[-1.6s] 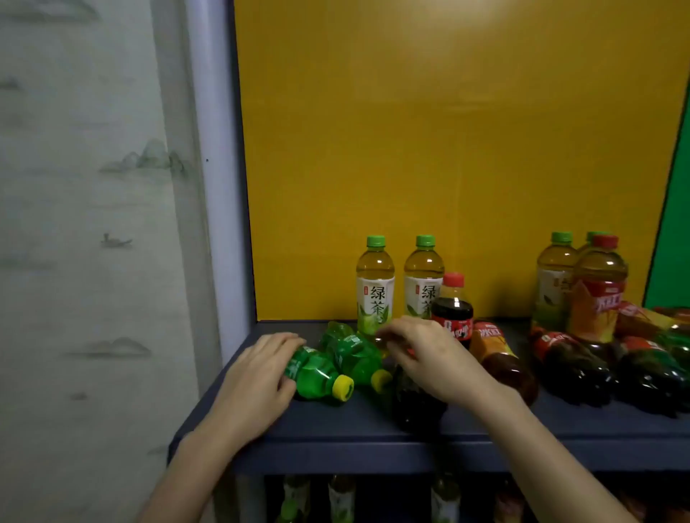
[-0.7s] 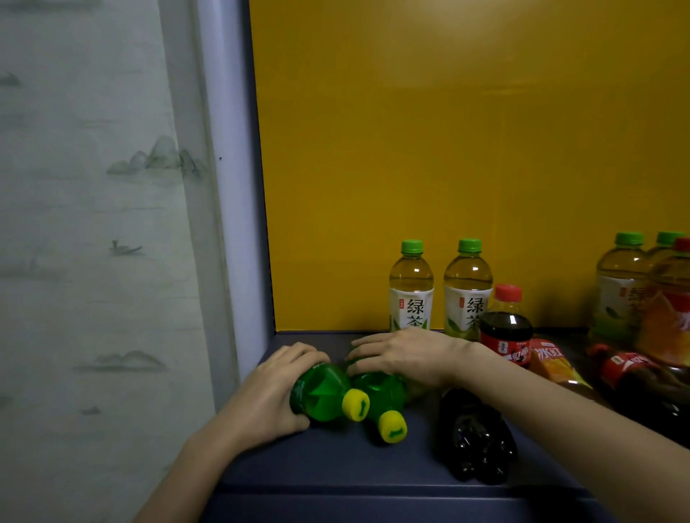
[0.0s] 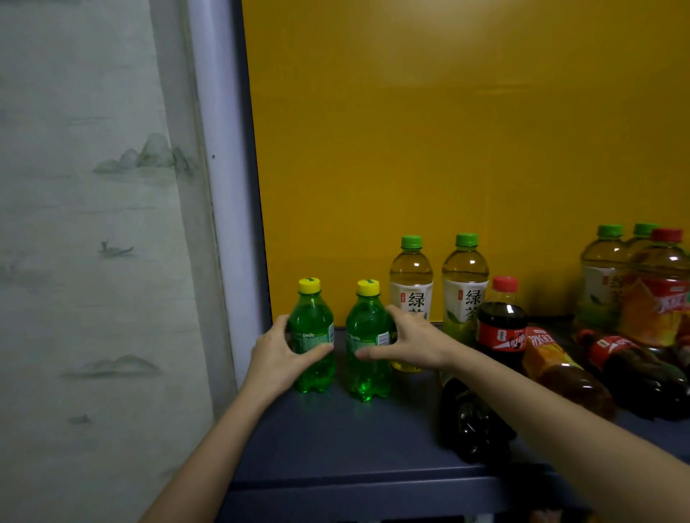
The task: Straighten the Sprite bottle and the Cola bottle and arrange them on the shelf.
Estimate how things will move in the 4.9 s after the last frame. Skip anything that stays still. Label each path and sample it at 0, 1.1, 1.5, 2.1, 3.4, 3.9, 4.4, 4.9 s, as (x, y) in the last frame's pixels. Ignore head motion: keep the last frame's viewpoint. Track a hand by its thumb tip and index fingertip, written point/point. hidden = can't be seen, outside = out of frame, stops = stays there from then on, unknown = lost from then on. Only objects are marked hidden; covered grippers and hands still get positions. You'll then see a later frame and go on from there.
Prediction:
small cola bottle: (472, 415) (465, 404) (458, 377) (447, 347) (438, 350) stops
iced black tea bottle: (561, 369) (551, 376) (552, 371) (560, 328) (543, 329) stops
small cola bottle: (631, 370) (631, 370) (631, 370) (631, 370) (619, 373) (616, 370) (623, 341) (630, 338)
small cola bottle: outside outside outside outside (688, 380) (688, 382) outside outside
left hand: (337, 348)/(309, 321) (512, 372)/(440, 362) (497, 354)/(439, 338) (485, 359)/(431, 307) (646, 339)/(586, 333) (659, 349)/(586, 346) (663, 353)/(593, 311) (670, 360)/(597, 317)
right hand: (355, 353)/(366, 319) (529, 355)/(550, 350) (539, 349)/(544, 342) (542, 356)/(586, 297) outside outside outside outside

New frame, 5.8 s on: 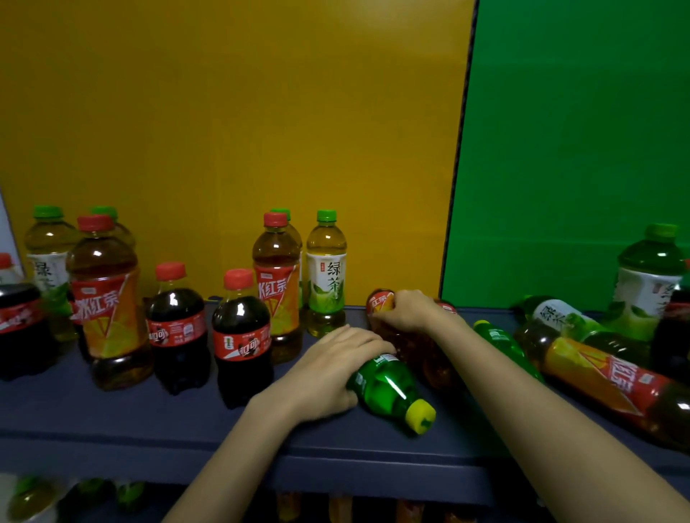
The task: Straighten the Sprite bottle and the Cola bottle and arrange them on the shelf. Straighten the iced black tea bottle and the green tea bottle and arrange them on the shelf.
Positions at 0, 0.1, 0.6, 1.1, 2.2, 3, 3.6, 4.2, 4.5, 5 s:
small green Sprite bottle: (379, 383) (376, 381) (355, 344) (330, 328) stops
iced black tea bottle: (399, 324) (394, 321) (386, 302) (386, 294) stops
iced black tea bottle: (444, 345) (444, 345) (444, 345) (444, 345) (447, 344) (447, 301) (439, 294) (436, 289) stops
small green Sprite bottle: (509, 349) (509, 349) (509, 349) (509, 349) (505, 369) (513, 343) (479, 352) (469, 352) stops
iced black tea bottle: (604, 380) (604, 380) (604, 380) (604, 380) (604, 380) (604, 380) (604, 380) (604, 380) (615, 388) (575, 374)
left hand: (361, 387)/(399, 339) (359, 383)/(395, 338) (358, 373)/(355, 311) (356, 341)/(318, 308) (471, 316)/(430, 315) (463, 310)/(420, 288) (454, 329)/(418, 292) (586, 370)/(596, 362) (606, 397)/(651, 349) (593, 386)/(604, 338)
right hand: (372, 309)/(393, 309) (364, 318)/(391, 312) (370, 290)/(391, 293) (367, 303)/(396, 269) (479, 347)/(523, 325) (498, 357)/(510, 326) (463, 379)/(487, 327) (626, 332)/(605, 321) (629, 317)/(611, 307) (571, 312)/(576, 319)

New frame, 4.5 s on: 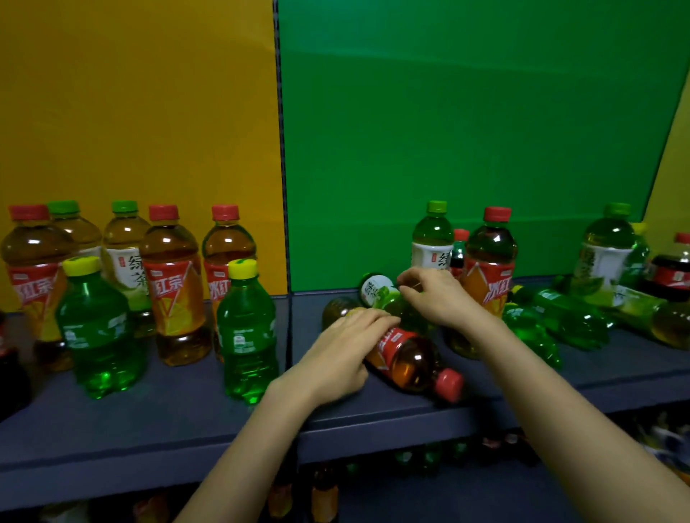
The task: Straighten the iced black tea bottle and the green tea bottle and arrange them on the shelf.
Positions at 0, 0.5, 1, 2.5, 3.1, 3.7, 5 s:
iced black tea bottle: (388, 348) (363, 340) (339, 324) (335, 257) stops
green tea bottle: (390, 299) (386, 299) (375, 295) (395, 295) stops
small green Sprite bottle: (528, 334) (528, 334) (528, 334) (528, 334) (528, 334) (534, 329) (544, 305)
small cola bottle: hidden hidden hidden hidden (573, 286) (512, 291) (512, 273)
left hand: (368, 357)/(402, 310) (366, 349)/(378, 305) (339, 342)/(346, 297) (344, 275)/(318, 253) (563, 312)/(547, 313) (556, 325)/(513, 309) (588, 310)/(520, 266)
right hand: (398, 284)/(395, 277) (372, 285)/(384, 291) (359, 300)/(378, 292) (406, 322)/(425, 287) (565, 283)/(555, 282) (479, 274)/(493, 269) (496, 286)/(499, 263)

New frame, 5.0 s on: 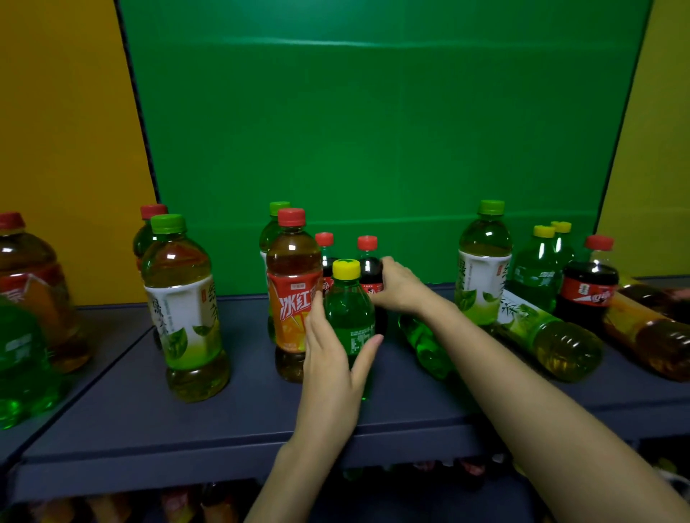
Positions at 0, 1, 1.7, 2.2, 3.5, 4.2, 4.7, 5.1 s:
small green Sprite bottle: (427, 343) (441, 334) (435, 308) (420, 310) (408, 307) stops
green tea bottle: (541, 332) (532, 332) (518, 304) (522, 292) (447, 297) stops
iced black tea bottle: (645, 329) (645, 329) (645, 329) (645, 329) (662, 330) (633, 329) (673, 287) (649, 285)
iced black tea bottle: (652, 299) (652, 299) (652, 299) (652, 299) (652, 299) (613, 297) (637, 256) (641, 260)
left hand: (386, 335)/(320, 279) (449, 300)/(409, 308) (463, 310)/(415, 295) (451, 323)/(396, 287) (687, 293)/(643, 322) (657, 312)/(619, 333) outside/(654, 298) (686, 320)/(621, 299)
right hand: (354, 297)/(374, 271) (533, 303)/(534, 291) (528, 315)/(532, 294) (519, 333)/(557, 285) (662, 266)/(649, 263) (593, 283)/(587, 284) (620, 271)/(610, 259) (628, 289)/(634, 257)

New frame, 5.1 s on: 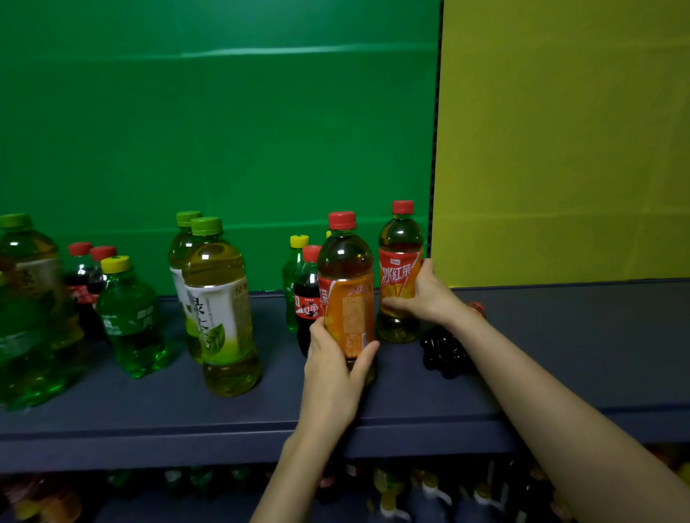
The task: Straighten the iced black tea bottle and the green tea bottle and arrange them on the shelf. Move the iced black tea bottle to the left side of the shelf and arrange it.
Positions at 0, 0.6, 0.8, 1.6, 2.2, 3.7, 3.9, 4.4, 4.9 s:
iced black tea bottle: (347, 300) (347, 301) (347, 301) (348, 300) (345, 299) hidden hidden hidden outside
iced black tea bottle: (400, 272) (399, 272) (399, 272) (399, 272) (412, 261) outside outside outside outside
small cola bottle: (451, 345) (460, 343) (455, 320) stops
left hand: (377, 338)/(335, 314) (339, 365)/(328, 369) (338, 363)/(327, 370) (373, 325)/(326, 293) (375, 317)/(333, 299) unknown
right hand: (381, 303)/(412, 268) (435, 315)/(476, 311) (438, 311)/(473, 291) (448, 270)/(439, 262) (412, 275)/(408, 276) outside unknown

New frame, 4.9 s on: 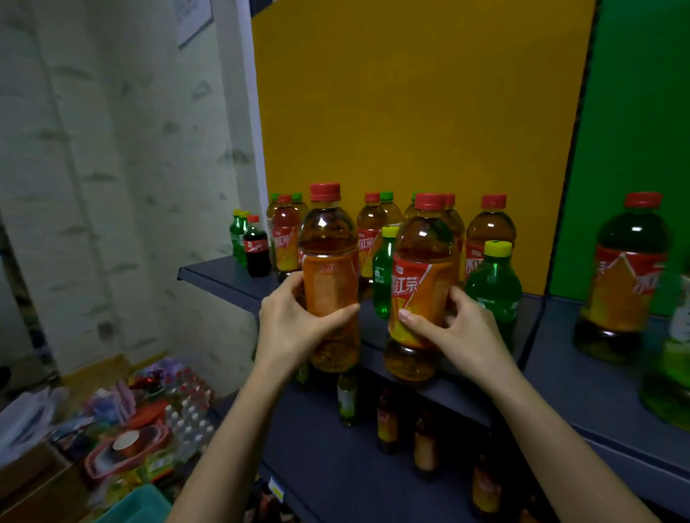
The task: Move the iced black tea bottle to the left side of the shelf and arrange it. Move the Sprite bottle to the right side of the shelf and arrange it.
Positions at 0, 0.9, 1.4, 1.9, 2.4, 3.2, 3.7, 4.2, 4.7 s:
small green Sprite bottle: hidden (351, 251) (351, 251) (351, 251) (374, 257) (343, 264) (423, 281) hidden hidden
small green Sprite bottle: (495, 297) (495, 297) (495, 297) (495, 297) (496, 306) (497, 310) (685, 354) hidden hidden
iced black tea bottle: (329, 278) (367, 262) (364, 256) (357, 254) (357, 254) (357, 254) (357, 254) hidden hidden
iced black tea bottle: (422, 289) (435, 273) (434, 268) (436, 268) (436, 268) (436, 268) (436, 268) hidden hidden
left hand: (360, 306)/(330, 274) (378, 281)/(354, 244) (372, 275)/(344, 241) (393, 291)/(379, 255) (414, 283)/(382, 255) (387, 298)/(367, 263) (491, 345)/(464, 275) unknown
right hand: (397, 317)/(418, 282) (402, 287)/(449, 271) (405, 286)/(449, 269) (442, 315)/(506, 275) (457, 321)/(522, 294) (454, 316)/(516, 307) (590, 370)/outside unknown

